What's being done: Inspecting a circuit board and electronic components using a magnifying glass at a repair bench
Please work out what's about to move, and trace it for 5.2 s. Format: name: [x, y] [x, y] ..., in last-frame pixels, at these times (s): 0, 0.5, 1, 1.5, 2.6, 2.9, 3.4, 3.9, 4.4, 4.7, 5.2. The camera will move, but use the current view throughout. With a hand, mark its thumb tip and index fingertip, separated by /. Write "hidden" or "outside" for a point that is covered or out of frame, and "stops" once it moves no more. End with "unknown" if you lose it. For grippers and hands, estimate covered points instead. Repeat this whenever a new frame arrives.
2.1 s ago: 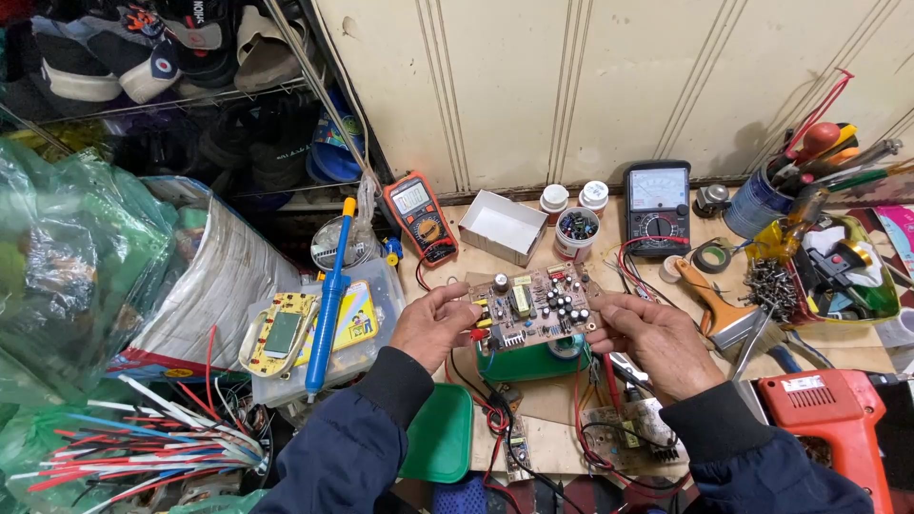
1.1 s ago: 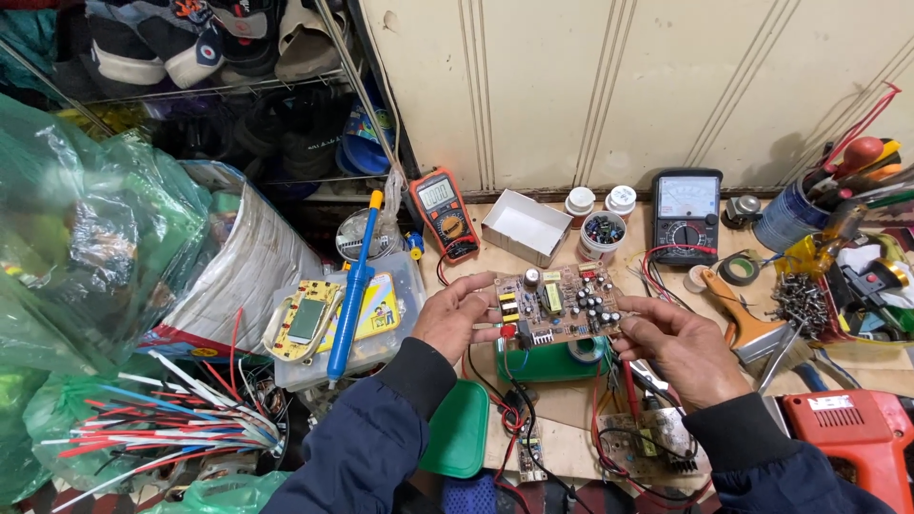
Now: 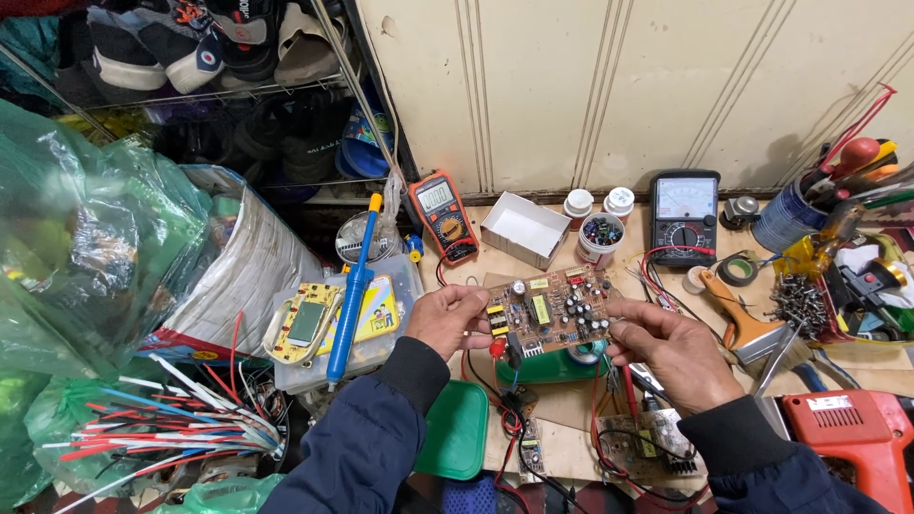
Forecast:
left hand: [485, 296]/[485, 297] [496, 293]/[496, 292] [493, 295]/[491, 293] [509, 293]/[482, 300] [532, 309]/[503, 280] [527, 301]/[493, 285] [524, 298]/[494, 286] stops
right hand: [614, 331]/[603, 308] [617, 332]/[608, 312] [615, 333]/[604, 315] [605, 336]/[596, 318] [623, 328]/[618, 319] [617, 329]/[608, 321] [615, 328]/[607, 328] stops

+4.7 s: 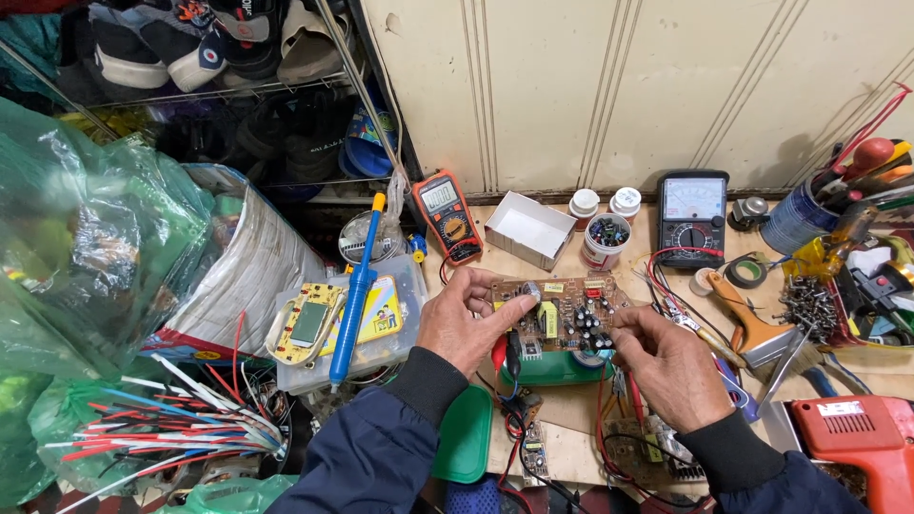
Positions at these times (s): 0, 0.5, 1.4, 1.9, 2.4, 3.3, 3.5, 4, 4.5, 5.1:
brown and green circuit board: [557, 314] [554, 317] [552, 319] [553, 320] [553, 321] [589, 313] [601, 324] [600, 319] [567, 340] [570, 368]
left hand: [526, 300]/[495, 290] [524, 302]/[495, 291] [522, 301]/[491, 295] [521, 301]/[492, 296] [521, 301]/[492, 296] [549, 350]/[541, 318] [563, 370]/[559, 340] [587, 394]/[569, 378] [596, 394]/[588, 392] [546, 413]/[536, 409]
right hand: [619, 334]/[609, 332] [618, 335]/[608, 335] [619, 335]/[608, 337] [619, 334]/[607, 336] [618, 335]/[608, 338] [663, 311]/[640, 309] [669, 328]/[662, 299] [657, 340]/[643, 292] [622, 359]/[612, 316] [616, 395]/[611, 343]

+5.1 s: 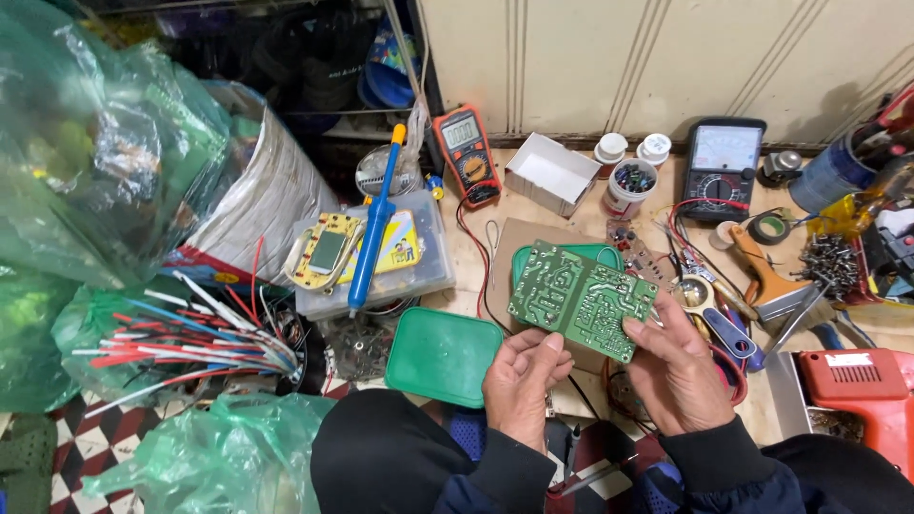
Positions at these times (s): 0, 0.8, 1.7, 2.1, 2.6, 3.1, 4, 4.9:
brown and green circuit board: [583, 300] [570, 329] [559, 339] [558, 340] [559, 343] [567, 341] stops
left hand: [555, 340]/[545, 339] [537, 349]/[535, 364] [529, 357]/[528, 353] [524, 359]/[516, 370] [525, 362]/[525, 364] [537, 363]/[539, 352] [535, 361]/[538, 361] [526, 362]/[528, 361]
right hand: [627, 325]/[625, 278] [607, 356]/[616, 320] [598, 363]/[608, 331] [595, 363]/[602, 331] [595, 366]/[603, 333] [604, 363]/[610, 335] stops

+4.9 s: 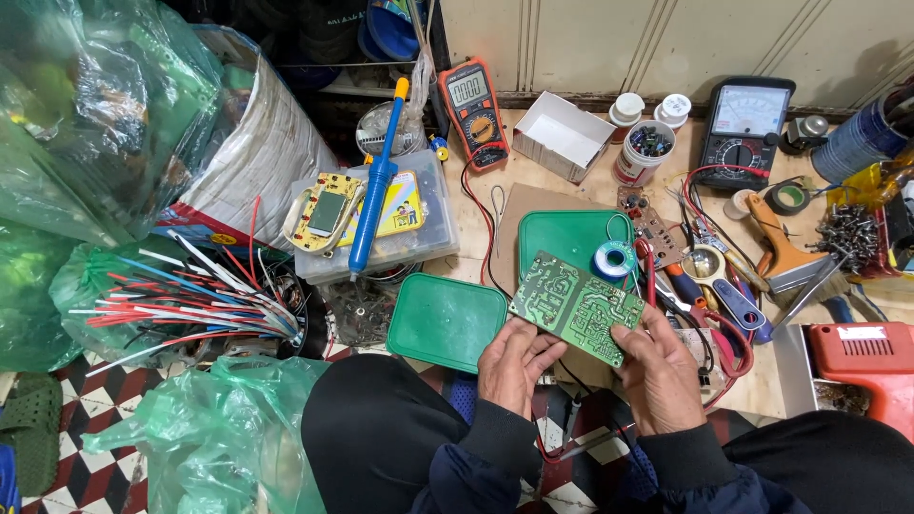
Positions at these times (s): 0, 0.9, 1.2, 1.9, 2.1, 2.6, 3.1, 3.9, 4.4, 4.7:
brown and green circuit board: [576, 307] [578, 304] [575, 310] [568, 317] [567, 319] [560, 323] [563, 325] [576, 322] [577, 319] [585, 320]
left hand: [530, 327]/[532, 327] [540, 326]/[538, 315] [536, 328]/[530, 305] [533, 328]/[528, 312] [532, 327]/[525, 311] [526, 326]/[524, 310] [531, 325]/[525, 315] [537, 332]/[535, 317] stops
right hand: [615, 332]/[617, 300] [618, 329]/[635, 312] [607, 347]/[627, 314] [588, 362]/[618, 334] [587, 362]/[615, 335] [583, 363]/[608, 337] [584, 363]/[609, 335] [605, 356]/[627, 330] [605, 354]/[628, 330] [620, 346]/[627, 318]

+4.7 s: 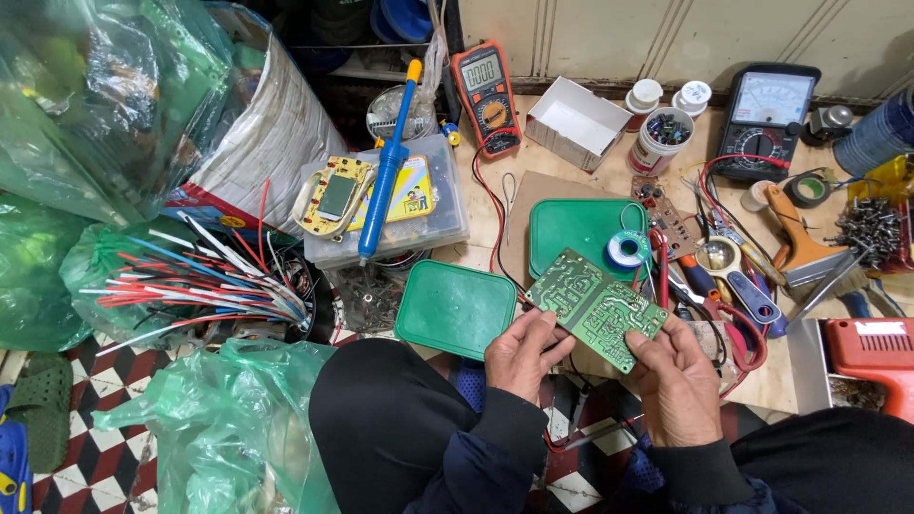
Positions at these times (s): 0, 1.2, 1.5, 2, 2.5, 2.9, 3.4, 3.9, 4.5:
brown and green circuit board: [597, 310] [616, 243] [623, 241] [620, 243] [634, 242] [631, 255] [628, 267] [629, 274] [627, 281]
left hand: [549, 316]/[548, 306] [565, 253]/[566, 249] [582, 259]/[568, 240] [580, 260]/[569, 245] [596, 264]/[586, 245] [580, 249]/[581, 235] [561, 252]/[567, 248] [561, 260]/[570, 253] [559, 263]/[567, 257]
right hand: [632, 337]/[640, 309] [668, 281]/[652, 234] [674, 271]/[661, 227] [669, 273]/[658, 237] [689, 266]/[666, 263] [690, 251]/[689, 283] [675, 242]/[714, 304] [671, 242]/[724, 311] [673, 247]/[726, 306]

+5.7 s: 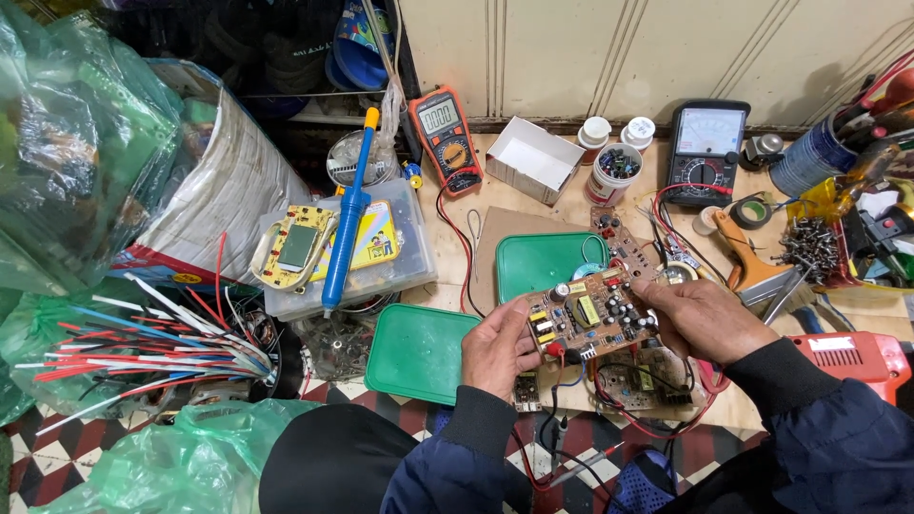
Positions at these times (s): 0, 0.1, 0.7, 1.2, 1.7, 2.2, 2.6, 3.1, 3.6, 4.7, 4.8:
brown and green circuit board: [591, 317] [589, 318] [588, 323] [595, 347] [576, 308] [587, 323] [586, 329] [582, 336] [581, 333] [579, 326] [579, 326]
left hand: [524, 307]/[529, 294] [521, 308]/[527, 298] [548, 321]/[542, 307] [554, 347]/[550, 340] [546, 337]/[534, 319] [560, 356]/[548, 333] [567, 363]/[564, 347] [564, 362]/[560, 350] [564, 364]/[562, 350] [560, 359]/[557, 340] [559, 359]/[556, 340]
right hand: [632, 280]/[676, 348] [628, 281]/[676, 348] [629, 283]/[677, 353] [636, 284]/[633, 315] [619, 333]/[602, 328] [607, 350]/[611, 354] [612, 348]/[614, 349] [604, 348]/[608, 350] [607, 348]/[607, 346] [617, 343]/[604, 341] [618, 344]/[604, 342]

